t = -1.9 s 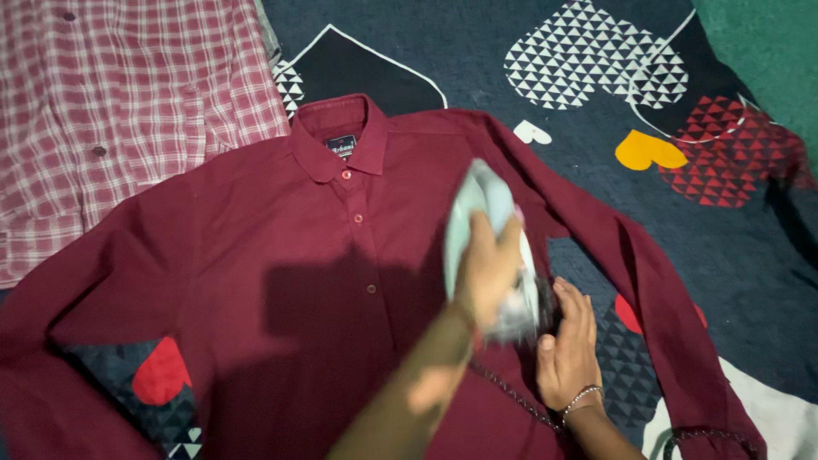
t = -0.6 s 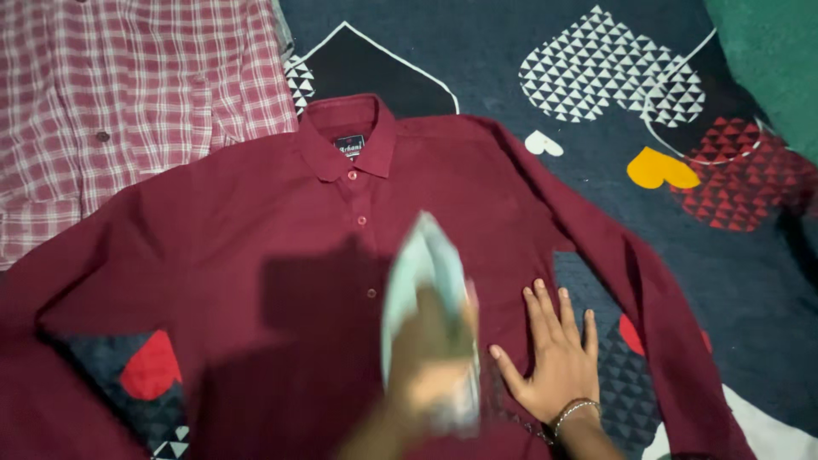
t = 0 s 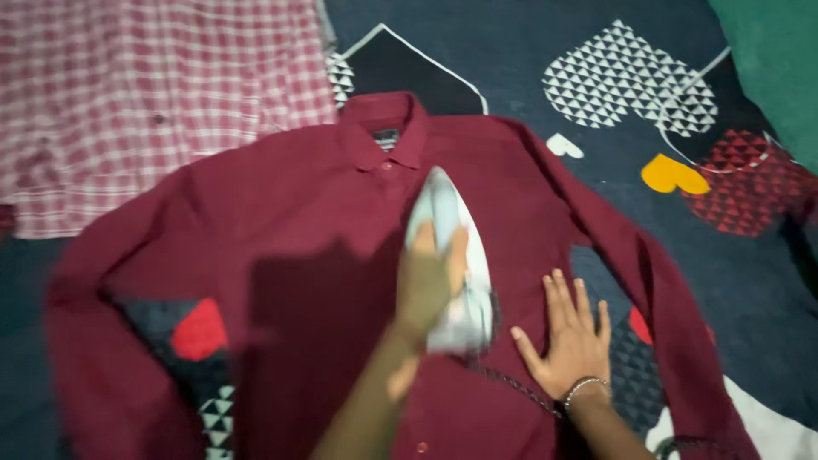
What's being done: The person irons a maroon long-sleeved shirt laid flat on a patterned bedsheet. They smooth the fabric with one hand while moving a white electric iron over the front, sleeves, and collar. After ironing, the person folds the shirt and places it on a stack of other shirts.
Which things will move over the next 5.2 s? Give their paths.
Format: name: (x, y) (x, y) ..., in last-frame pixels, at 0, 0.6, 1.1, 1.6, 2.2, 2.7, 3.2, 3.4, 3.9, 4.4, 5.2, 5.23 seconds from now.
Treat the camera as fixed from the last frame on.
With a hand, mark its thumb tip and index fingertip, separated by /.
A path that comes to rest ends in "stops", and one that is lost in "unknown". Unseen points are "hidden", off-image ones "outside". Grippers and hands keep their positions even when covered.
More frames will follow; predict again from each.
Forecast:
white electric iron: (447, 262) (366, 288) (366, 352) (319, 290) (291, 290) (250, 289) (255, 325) (271, 345) (328, 299) (388, 380) (313, 325) (307, 326)
left hand: (464, 234)/(452, 246) (377, 261)/(373, 276) (388, 329)/(369, 321) (338, 255)/(329, 267) (308, 256)/(302, 264) (260, 261)/(260, 272) (262, 302)/(263, 309) (281, 330)/(277, 338) (346, 277)/(344, 285) (415, 369)/(399, 355) (332, 306)/(327, 314) (326, 312)/(321, 319)
right hand: (517, 332)/(552, 275) (421, 316)/(425, 261) (418, 317)/(417, 265) (408, 321)/(411, 261) (412, 338)/(422, 260) (417, 334)/(430, 261) (418, 337)/(431, 266) (417, 338)/(430, 265) (441, 312)/(431, 272) (439, 310)/(429, 268) (425, 329)/(433, 271) (424, 330)/(432, 272)

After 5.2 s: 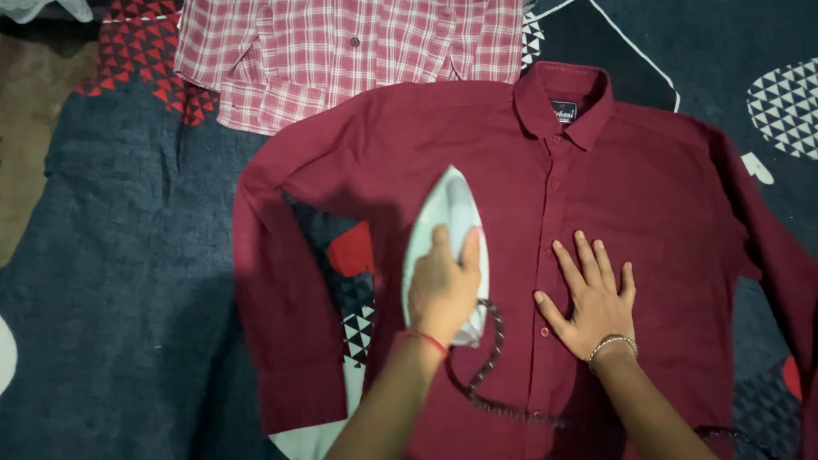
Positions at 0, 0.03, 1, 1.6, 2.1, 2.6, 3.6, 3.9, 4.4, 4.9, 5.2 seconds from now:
white electric iron: (446, 258) (440, 257) (398, 393) outside (441, 328) (471, 285) (637, 378) (676, 325) outside outside outside
left hand: (476, 243)/(456, 253) (469, 247)/(449, 256) (420, 371)/(391, 358) outside/(432, 431) (465, 306)/(450, 305) (476, 261)/(464, 275) (661, 399)/(705, 365) (723, 311)/(681, 324) outside/(599, 445) outside outside
right hand: (536, 297)/(559, 244) (535, 297)/(558, 244) (534, 298)/(556, 246) (558, 385)/(599, 343) (625, 443)/(681, 429) (627, 407)/(678, 387) (663, 417)/(701, 388) (670, 415)/(708, 387) (678, 436)/(720, 410) outside outside

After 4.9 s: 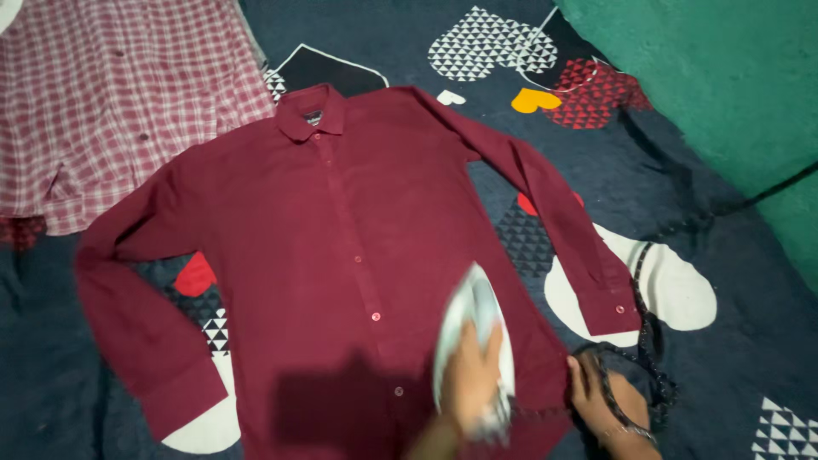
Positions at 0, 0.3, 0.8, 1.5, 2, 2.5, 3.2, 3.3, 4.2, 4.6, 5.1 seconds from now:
white electric iron: (474, 353) (500, 331) (527, 399) (528, 409) (467, 400) (426, 310) (353, 379) (385, 422) (337, 345) (325, 405) (315, 388)
left hand: (498, 327)/(474, 323) (518, 305)/(503, 311) (551, 389)/(531, 380) (546, 386)/(526, 379) (480, 377)/(464, 376) (435, 277)/(423, 287) (367, 380)/(362, 348) (402, 413)/(385, 404) (346, 323)/(335, 332) (331, 391)/(324, 382) (304, 352)/(300, 367)
right hand: (570, 361)/(578, 364) (579, 377)/(589, 391) (599, 392)/(579, 396) (608, 388)/(604, 387) (599, 284)/(627, 304) (500, 364)/(497, 354) (458, 371)/(479, 321) (444, 369)/(470, 322) (403, 355)/(411, 310) (398, 353)/(413, 303) (404, 385)/(413, 320)

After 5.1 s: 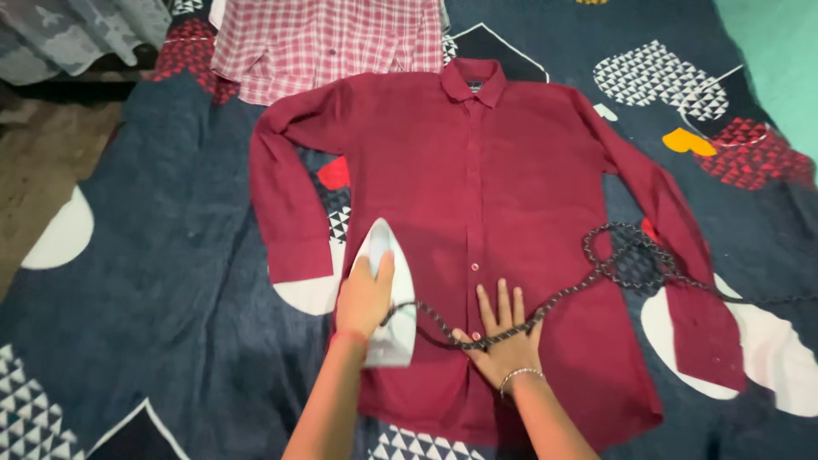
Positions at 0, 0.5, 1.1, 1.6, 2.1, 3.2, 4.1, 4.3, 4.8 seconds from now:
white electric iron: (383, 294) (372, 294) (412, 344) (441, 370) (430, 291) (457, 278) (434, 256) (428, 275) (388, 238)
left hand: (390, 257)/(376, 274) (374, 256)/(357, 274) (417, 321)/(408, 338) (456, 376)/(447, 371) (450, 255)/(429, 257) (449, 212)/(456, 239) (422, 197)/(433, 217) (426, 226)/(431, 243) (396, 205)/(382, 221)
right hand: (454, 333)/(483, 283) (469, 362)/(486, 307) (487, 370)/(485, 314) (481, 374)/(489, 320) (474, 373)/(490, 359) (517, 365)/(527, 366) (507, 314)/(567, 299) (470, 327)/(487, 300) (456, 307)/(495, 271)

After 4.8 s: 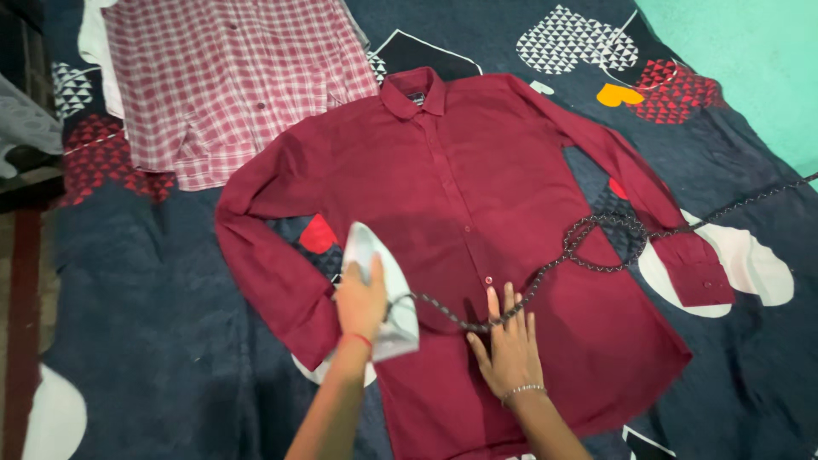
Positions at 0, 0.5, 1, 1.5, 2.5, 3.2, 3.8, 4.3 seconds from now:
white electric iron: (381, 291) (393, 308) (405, 322) (445, 326) (683, 214) (772, 267) (756, 261) (765, 215)
maroon long-sleeved shirt: (476, 256) (476, 256) (476, 256) (476, 256) (476, 256) (476, 256) (476, 256) (458, 232)
left hand: (378, 257)/(368, 274) (396, 275)/(389, 287) (411, 288)/(417, 295) (479, 309)/(477, 310) (809, 235)/outside outside outside (726, 248)/(723, 229)
right hand: (470, 335)/(497, 288) (444, 355)/(491, 290) (443, 350)/(483, 293) (569, 273)/(573, 246) outside (711, 326)/(734, 286) (722, 321)/(740, 286) (725, 303)/(742, 285)

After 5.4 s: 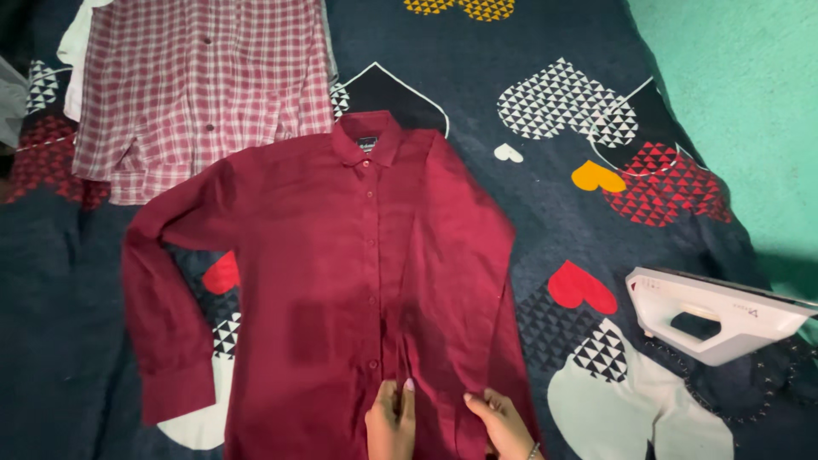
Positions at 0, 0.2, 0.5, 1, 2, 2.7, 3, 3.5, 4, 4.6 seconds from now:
maroon long-sleeved shirt: (368, 291) (371, 289) (382, 282) (379, 219) (379, 219) (379, 219) (379, 219) (379, 219) (379, 219) (362, 201)
left hand: (408, 385)/(400, 405) (407, 401)/(400, 402) (411, 407)/(403, 418) (449, 264)/(453, 239) (487, 187)/(459, 147) (448, 199)/(430, 165) (371, 267)/(344, 231) (324, 280)/(292, 246) (321, 280)/(291, 249) (201, 210)/(153, 198)
right hand: (467, 400)/(458, 400) (472, 398)/(462, 391) (473, 400)/(473, 397) (448, 268)/(460, 234) (429, 260)/(454, 221) (430, 264)/(454, 220) (431, 265)/(455, 222) (428, 265)/(452, 224) (310, 241)/(312, 210) (309, 240)/(310, 210)

